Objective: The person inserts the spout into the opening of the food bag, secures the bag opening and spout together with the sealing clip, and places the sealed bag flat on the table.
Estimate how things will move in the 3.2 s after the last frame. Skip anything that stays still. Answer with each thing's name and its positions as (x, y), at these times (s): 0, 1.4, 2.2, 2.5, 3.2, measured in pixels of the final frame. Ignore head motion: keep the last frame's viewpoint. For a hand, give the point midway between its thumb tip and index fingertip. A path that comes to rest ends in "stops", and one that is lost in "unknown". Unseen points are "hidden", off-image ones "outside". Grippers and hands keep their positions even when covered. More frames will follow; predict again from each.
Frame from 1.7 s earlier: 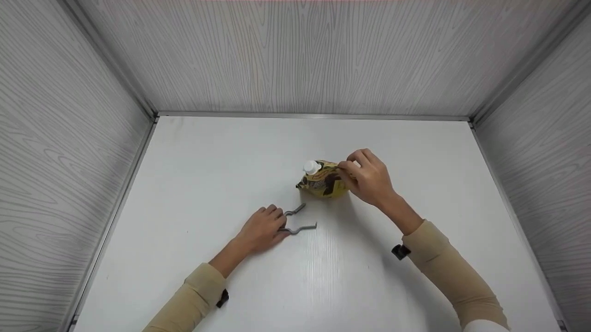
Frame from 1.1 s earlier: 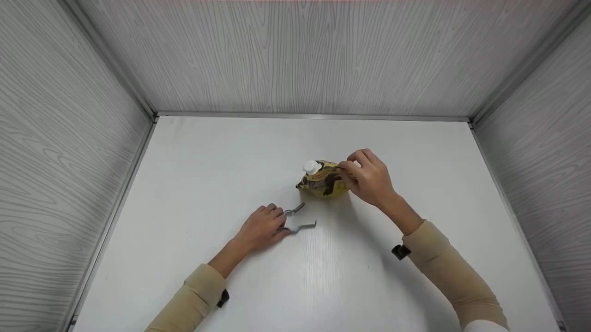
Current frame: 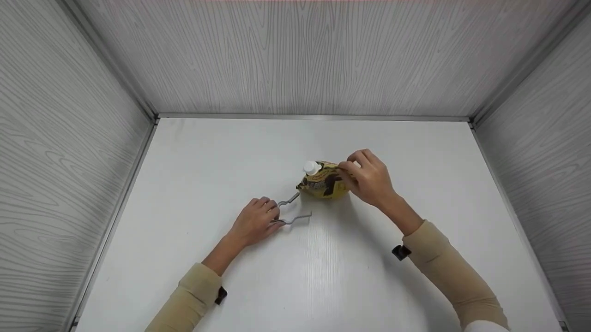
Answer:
gray sealing clip: (284, 213) (286, 194) (290, 188) (291, 184) (294, 180)
left hand: (276, 215) (277, 197) (281, 191) (282, 188) (284, 183)

